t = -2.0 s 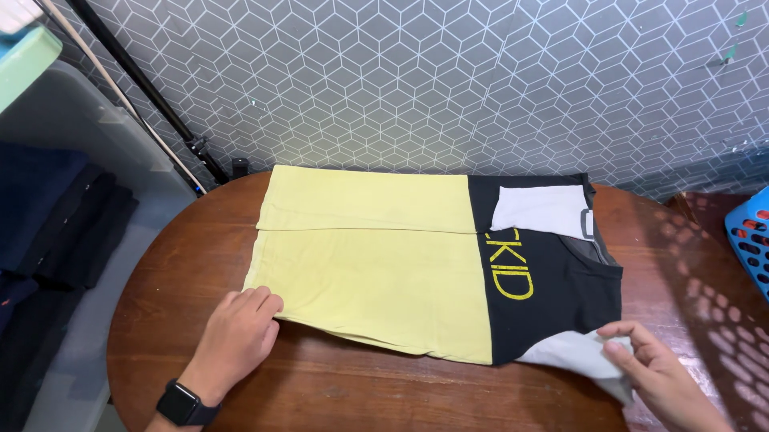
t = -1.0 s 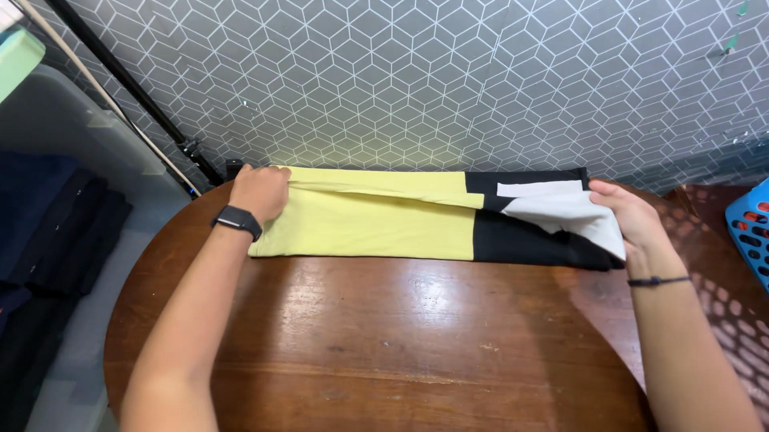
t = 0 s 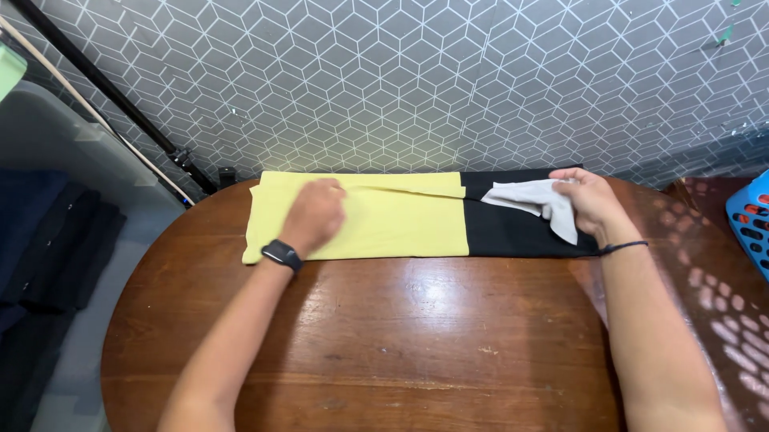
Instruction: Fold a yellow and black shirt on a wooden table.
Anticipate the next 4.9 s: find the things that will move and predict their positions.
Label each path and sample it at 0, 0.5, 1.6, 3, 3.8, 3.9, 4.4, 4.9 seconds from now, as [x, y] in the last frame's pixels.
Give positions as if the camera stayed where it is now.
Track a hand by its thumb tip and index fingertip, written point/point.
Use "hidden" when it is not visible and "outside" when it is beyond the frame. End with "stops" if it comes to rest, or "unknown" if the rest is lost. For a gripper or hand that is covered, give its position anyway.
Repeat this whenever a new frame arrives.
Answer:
yellow and black shirt: [421, 216] [425, 213] [424, 219] [409, 240] stops
left hand: [337, 205]/[341, 194] [376, 234]/[377, 201] [385, 256]/[377, 211] [321, 252]/[325, 226] [491, 244]/[497, 232] [490, 245]/[492, 237] [484, 233]/[481, 229] [485, 244]/[486, 234]
right hand: [558, 178]/[553, 170] [568, 185]/[574, 168] [441, 238]/[440, 206] [515, 239]/[518, 218] [511, 238]/[508, 227] [513, 234]/[510, 224] [565, 220]/[552, 199] [567, 232]/[546, 227]

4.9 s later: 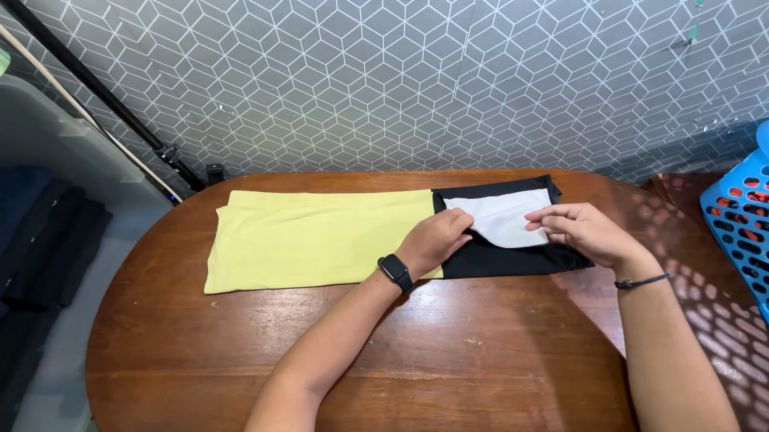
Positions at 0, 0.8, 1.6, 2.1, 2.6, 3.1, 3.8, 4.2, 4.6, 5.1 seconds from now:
left hand: [466, 236]/[468, 227] [461, 241]/[466, 230] [458, 237]/[465, 222] [461, 234]/[463, 217] [506, 230]/[515, 208] [509, 236]/[509, 214] [445, 240]/[446, 208] [225, 223]/[215, 216] [227, 227]/[211, 230] [239, 222]/[227, 225]
right hand: [546, 224]/[526, 220] [539, 231]/[532, 218] [495, 227]/[510, 200] [510, 253]/[516, 243] [522, 246]/[517, 240] [510, 220]/[508, 211] [495, 225]/[510, 192] [492, 225]/[506, 192] [491, 226]/[505, 194] [484, 220]/[494, 188]

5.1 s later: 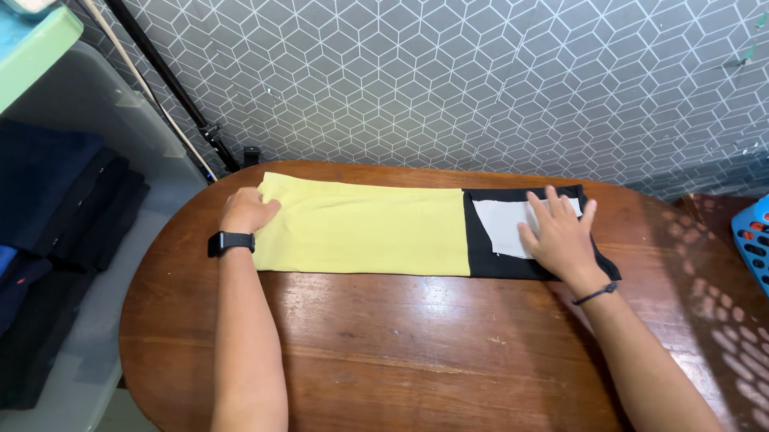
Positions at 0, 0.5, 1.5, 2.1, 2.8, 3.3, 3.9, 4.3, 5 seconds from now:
yellow and black shirt: [427, 230] [464, 229] [527, 233] [520, 240] [514, 235] [503, 233] [505, 230] [501, 230] [482, 225]
left hand: [276, 203]/[264, 205] [354, 184]/[344, 173] [388, 190]/[389, 179] [407, 212]/[406, 204] [437, 192]/[425, 197] [420, 188]/[413, 185] [478, 223]/[466, 194] [480, 226]/[464, 192] [462, 227]/[457, 198]
right hand: [519, 224]/[531, 192] [362, 190]/[346, 201] [597, 202]/[577, 192] [597, 217]/[601, 182] [583, 204]/[595, 183] [568, 201]/[580, 200] [486, 222]/[479, 200] [539, 208]/[556, 186] [499, 220]/[518, 192]

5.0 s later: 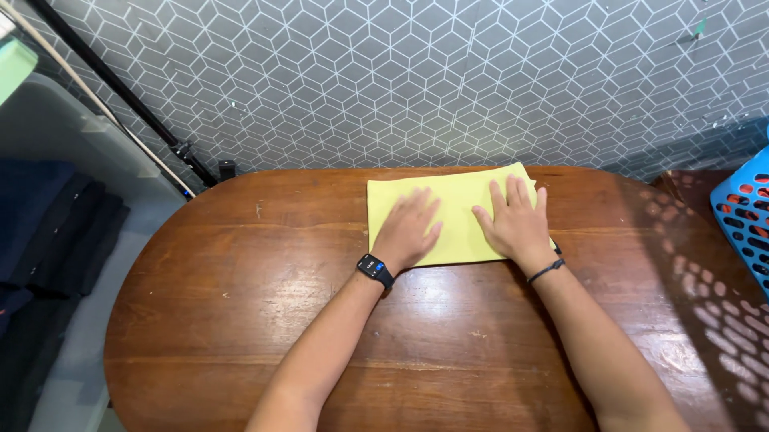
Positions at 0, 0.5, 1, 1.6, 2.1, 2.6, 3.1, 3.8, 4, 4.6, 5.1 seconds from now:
left hand: [436, 223]/[430, 194] [437, 231]/[437, 209] [437, 230]/[437, 209] [437, 229]/[437, 209] [437, 229]/[437, 208] [436, 229]/[436, 208] [446, 241]/[437, 206] [444, 241]/[437, 208] [444, 241]/[438, 207] [398, 207]/[378, 178] [375, 195]/[357, 212]
right hand: [473, 212]/[489, 183] [525, 239]/[540, 226] [542, 239]/[546, 230] [541, 256]/[540, 240] [547, 242]/[545, 236] [494, 220]/[503, 204] [471, 211]/[475, 184] [443, 213]/[442, 190] [479, 200]/[485, 177] [455, 209]/[464, 179] [417, 231]/[431, 195]

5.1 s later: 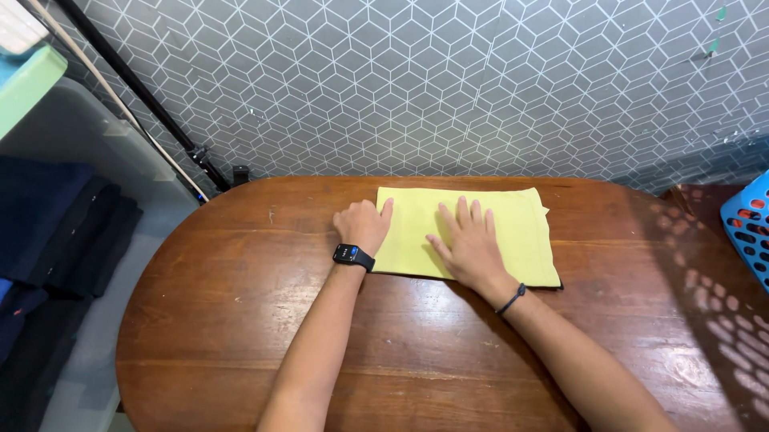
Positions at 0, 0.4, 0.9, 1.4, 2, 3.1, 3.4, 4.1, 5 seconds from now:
yellow and black shirt: [464, 235] [462, 237] [460, 236] [450, 233] [493, 229] [503, 230] [500, 234] [500, 235] [479, 255]
left hand: [389, 201]/[370, 217] [390, 213]/[369, 224] [381, 221]/[373, 228] [379, 199]/[368, 206] [532, 208]/[531, 188] [500, 226]/[484, 197] [501, 234]/[488, 204] [513, 258]/[491, 206] [456, 215]/[442, 212]
right hand: [430, 237]/[445, 203] [512, 183]/[477, 200] [514, 183]/[473, 197] [500, 185]/[462, 198] [504, 194]/[486, 194] [527, 197]/[526, 202] [526, 208]/[539, 214] [506, 206]/[521, 188] [481, 218]/[499, 221]

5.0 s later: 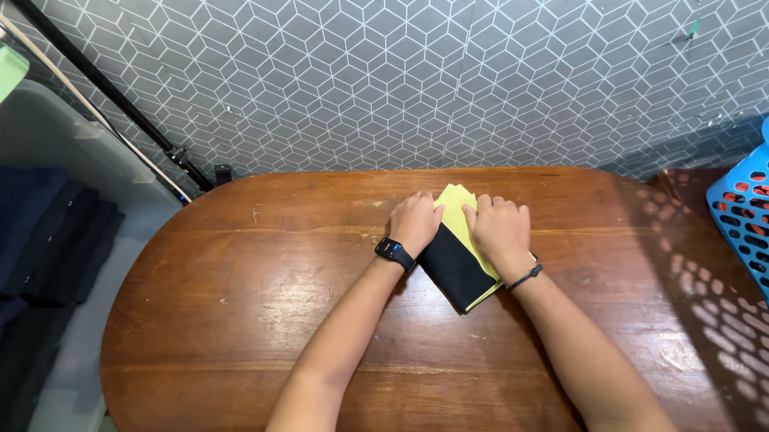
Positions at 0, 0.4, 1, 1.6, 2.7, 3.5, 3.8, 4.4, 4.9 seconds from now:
yellow and black shirt: [466, 246] [442, 222] [443, 220] [437, 223] [428, 221] [421, 228] [414, 216] [427, 220] [434, 220]
left hand: [443, 207]/[429, 204] [407, 196]/[396, 192] [455, 210]/[464, 197] [428, 207]/[426, 180] [400, 217]/[383, 186] [417, 242]/[407, 213] [416, 229]/[392, 198] [429, 236]/[410, 199] [431, 234]/[412, 195]
right hand: [467, 209]/[485, 211] [433, 222]/[441, 201] [432, 246]/[432, 209] [429, 238]/[438, 204] [401, 264]/[408, 215] [451, 226]/[466, 243] [445, 213]/[443, 219] [435, 215]/[443, 198] [440, 214]/[436, 194]

